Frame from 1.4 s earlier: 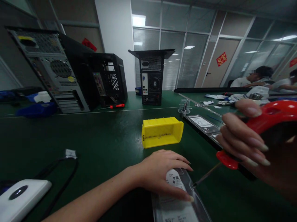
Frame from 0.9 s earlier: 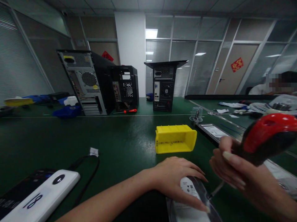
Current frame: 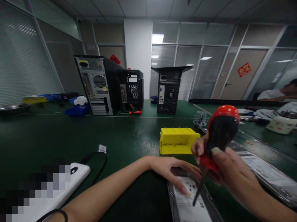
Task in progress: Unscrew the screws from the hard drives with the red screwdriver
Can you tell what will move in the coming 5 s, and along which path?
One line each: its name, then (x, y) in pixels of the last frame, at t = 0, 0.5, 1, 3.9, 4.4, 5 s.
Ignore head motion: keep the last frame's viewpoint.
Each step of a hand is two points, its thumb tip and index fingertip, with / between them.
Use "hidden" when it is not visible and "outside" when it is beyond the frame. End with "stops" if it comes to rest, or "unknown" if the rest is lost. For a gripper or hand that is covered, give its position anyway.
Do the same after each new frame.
red and black screwdriver: (214, 150) (194, 148) (190, 149) (182, 155) (182, 153) (185, 151)
left hand: (186, 200)/(202, 180) (168, 206)/(184, 204) (169, 207)/(178, 204) unknown
right hand: (211, 148)/(198, 156) (187, 149)/(179, 153) (182, 153)/(176, 155) (195, 154)/(191, 159) (183, 122)/(171, 134) (183, 124)/(170, 131)

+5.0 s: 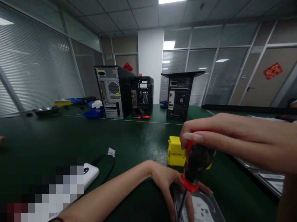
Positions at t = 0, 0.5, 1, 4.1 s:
red and black screwdriver: (194, 171) (194, 169) (194, 170) (200, 174)
right hand: (192, 140)/(178, 144) (169, 147)/(164, 144) (193, 148)/(181, 156) (191, 154)/(179, 162)

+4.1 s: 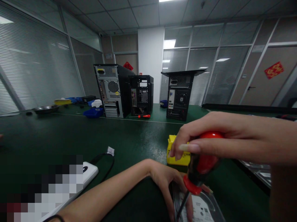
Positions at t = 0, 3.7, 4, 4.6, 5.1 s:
red and black screwdriver: (198, 173) (206, 175) (206, 177) (210, 176) (216, 184)
right hand: (189, 151)/(177, 160) (194, 150)/(181, 161) (188, 152)/(185, 155) (204, 175)/(192, 154) (205, 160)/(188, 157)

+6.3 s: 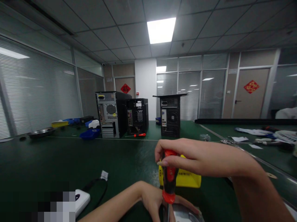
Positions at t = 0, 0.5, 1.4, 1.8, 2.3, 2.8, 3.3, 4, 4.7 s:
red and black screwdriver: (169, 183) (166, 177) (168, 186) (169, 187) (168, 188) (167, 187) (168, 181) (167, 184) (164, 182)
left hand: outside/(197, 211) outside outside outside outside outside outside outside outside
right hand: (159, 162)/(159, 166) (152, 153)/(158, 160) (155, 177)/(160, 180) (159, 173)/(161, 171) (160, 189)/(163, 176) (152, 183)/(165, 176) (152, 168)/(166, 169) (157, 172)/(163, 172) (155, 176)/(153, 166)

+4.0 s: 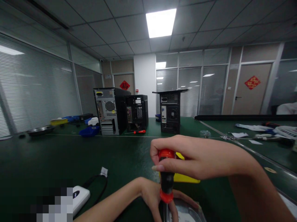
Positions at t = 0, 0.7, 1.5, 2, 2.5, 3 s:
red and black screwdriver: (167, 183) (163, 180) (158, 184) (160, 183) (163, 185) (170, 187)
right hand: (156, 170)/(162, 170) (153, 174)/(152, 163) (151, 169)/(144, 162) (157, 161)/(144, 165) (154, 172)/(146, 169) (170, 168)/(148, 168)

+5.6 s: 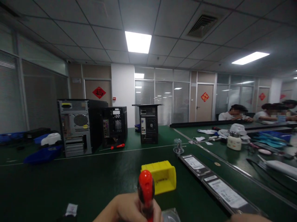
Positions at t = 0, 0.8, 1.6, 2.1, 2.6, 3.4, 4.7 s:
red and black screwdriver: hidden hidden (155, 208) (153, 213) (158, 212) (159, 207) (160, 204)

